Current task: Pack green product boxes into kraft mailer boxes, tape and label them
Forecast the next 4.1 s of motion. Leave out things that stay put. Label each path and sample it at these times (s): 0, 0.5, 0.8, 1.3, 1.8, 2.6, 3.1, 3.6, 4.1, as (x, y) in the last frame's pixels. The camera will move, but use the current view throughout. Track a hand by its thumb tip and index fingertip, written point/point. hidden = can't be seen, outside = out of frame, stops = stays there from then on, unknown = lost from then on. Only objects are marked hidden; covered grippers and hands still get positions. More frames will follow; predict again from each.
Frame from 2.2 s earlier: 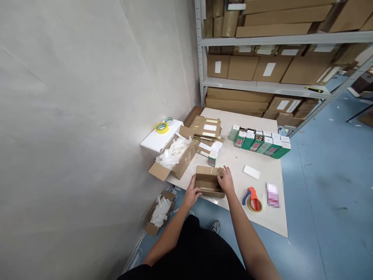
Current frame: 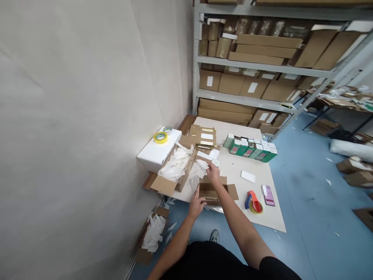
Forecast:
kraft mailer box: (213, 192) (231, 188) (236, 187) (233, 188) (233, 188) (233, 188) (233, 188) (233, 188) (236, 187)
green and white product box: (215, 162) (215, 162) (215, 162) (215, 162) (209, 166) (211, 161) (233, 183) (231, 188) (233, 190)
white packing filler strips: (203, 167) (235, 188) (242, 189) (235, 186) (230, 181) (230, 181) (230, 181) hidden hidden
left hand: (206, 203)/(206, 203) (223, 198)/(224, 197) (227, 195)/(228, 193) (217, 182)/(219, 176) (210, 163)/(208, 159) (204, 158)/(202, 155) (223, 177)/(222, 175) (224, 191)/(225, 184) (225, 196)/(224, 195)
right hand: (209, 169)/(206, 163) (235, 190)/(236, 182) (245, 188)/(245, 183) (230, 174)/(229, 172) (214, 164)/(212, 163) (220, 164)/(221, 163) (243, 185)/(247, 184) (247, 189)/(251, 186) (250, 194)/(250, 189)

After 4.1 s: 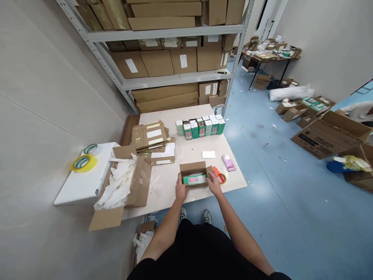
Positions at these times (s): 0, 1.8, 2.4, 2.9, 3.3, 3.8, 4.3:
kraft mailer box: (195, 176) (154, 201) (157, 200) (157, 194) (156, 195) (154, 196) (154, 198)
green and white product box: (195, 180) (159, 200) stops
left hand: (189, 188)/(189, 188) (153, 213)/(156, 211) (154, 212)/(157, 210) (155, 209)/(157, 209) (154, 209)/(156, 208) stops
right hand: (206, 178)/(207, 171) (134, 192)/(134, 192) (128, 192)/(128, 192) (130, 191)/(128, 191) (130, 179)/(127, 178) (125, 164)/(126, 163) (125, 175)/(124, 170)

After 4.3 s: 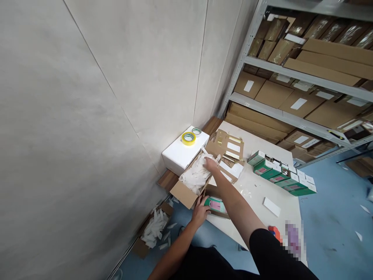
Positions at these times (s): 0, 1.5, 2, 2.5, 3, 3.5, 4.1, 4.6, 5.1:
kraft mailer box: (216, 204) (255, 216) (254, 219) (258, 221) (255, 222) (257, 219) (257, 219) (250, 213) (251, 214)
green and white product box: (215, 205) (252, 217) (247, 215) (262, 225) (252, 222) hidden hidden hidden hidden
white packing filler strips: (205, 161) (277, 219) (255, 215) (255, 216) (254, 217) (257, 214) hidden hidden hidden
left hand: (209, 211)/(212, 212) (243, 221)/(245, 218) (235, 221)/(233, 205) (241, 225)/(240, 207) (238, 227)/(240, 211) (244, 216)/(241, 203) (244, 221)/(248, 212) (238, 219)/(241, 208) (240, 220)/(242, 207)
right hand: (204, 164)/(204, 159) (281, 226)/(277, 222) (254, 227)/(252, 217) (277, 242)/(282, 235) (260, 246)/(262, 227) (265, 230)/(269, 225) (269, 231)/(276, 225) (265, 232)/(268, 233) (274, 237)/(276, 231)

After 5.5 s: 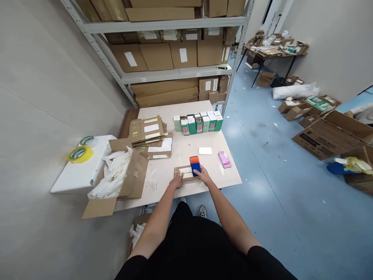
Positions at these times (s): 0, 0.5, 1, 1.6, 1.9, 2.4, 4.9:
left hand: (182, 184)/(183, 173) (183, 179)/(183, 171) (195, 160)/(195, 161) (193, 162)/(193, 163) (190, 162)/(190, 164) (177, 163)/(179, 164) (175, 175)/(174, 175)

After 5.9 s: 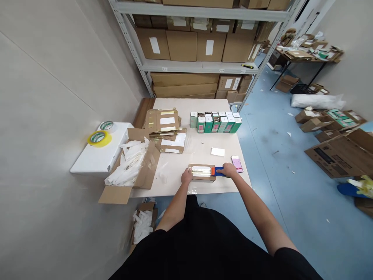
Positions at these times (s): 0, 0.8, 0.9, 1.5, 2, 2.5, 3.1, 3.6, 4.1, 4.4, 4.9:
kraft mailer box: (202, 173) (195, 171) (192, 170) (182, 171) (202, 171) (208, 171) (208, 169) (197, 168) (201, 170) (203, 172) (208, 172)
orange and blue tape dispenser: (218, 171) (216, 170) (209, 169) (184, 166) (204, 166) (217, 167) (235, 174) (210, 169) (191, 169) (203, 170) (229, 173)
left hand: (191, 168)/(191, 171) (182, 168)/(184, 171) (179, 168)/(180, 170) (177, 161)/(178, 162) (196, 161)/(197, 162) (203, 162)/(203, 162) (202, 162)/(202, 162) (186, 160)/(185, 160) unknown
right hand: (216, 171)/(223, 170) (215, 170)/(221, 172) (209, 168)/(215, 171) (183, 165)/(191, 164) (205, 165)/(210, 163) (216, 167)/(223, 167) (234, 173)/(240, 176) (211, 168)/(217, 171) (191, 168)/(197, 167) (203, 170)/(209, 169) (229, 174)/(235, 174)

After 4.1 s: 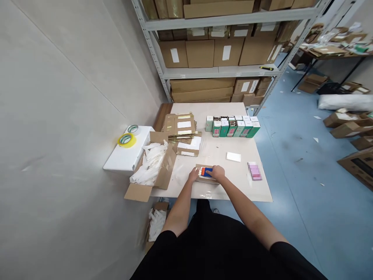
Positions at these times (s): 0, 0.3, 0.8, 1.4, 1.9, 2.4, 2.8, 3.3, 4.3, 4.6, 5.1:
kraft mailer box: (216, 174) (219, 176) (223, 176) (221, 175) (208, 171) (204, 174) (216, 174) (217, 171) (216, 170) (216, 169) (217, 162)
orange and blue tape dispenser: (207, 172) (219, 174) (247, 180) (248, 181) (220, 168) (205, 168) (221, 168) (240, 172) (243, 178) (246, 179) (246, 179)
right hand: (207, 171)/(213, 171) (218, 174)/(225, 173) (247, 180)/(254, 181) (247, 180)/(253, 183) (219, 168)/(226, 170) (205, 167)/(212, 165) (220, 168)/(227, 167) (240, 172)/(247, 172) (243, 181)/(242, 176) (224, 170)/(224, 168) (227, 167)/(225, 165)

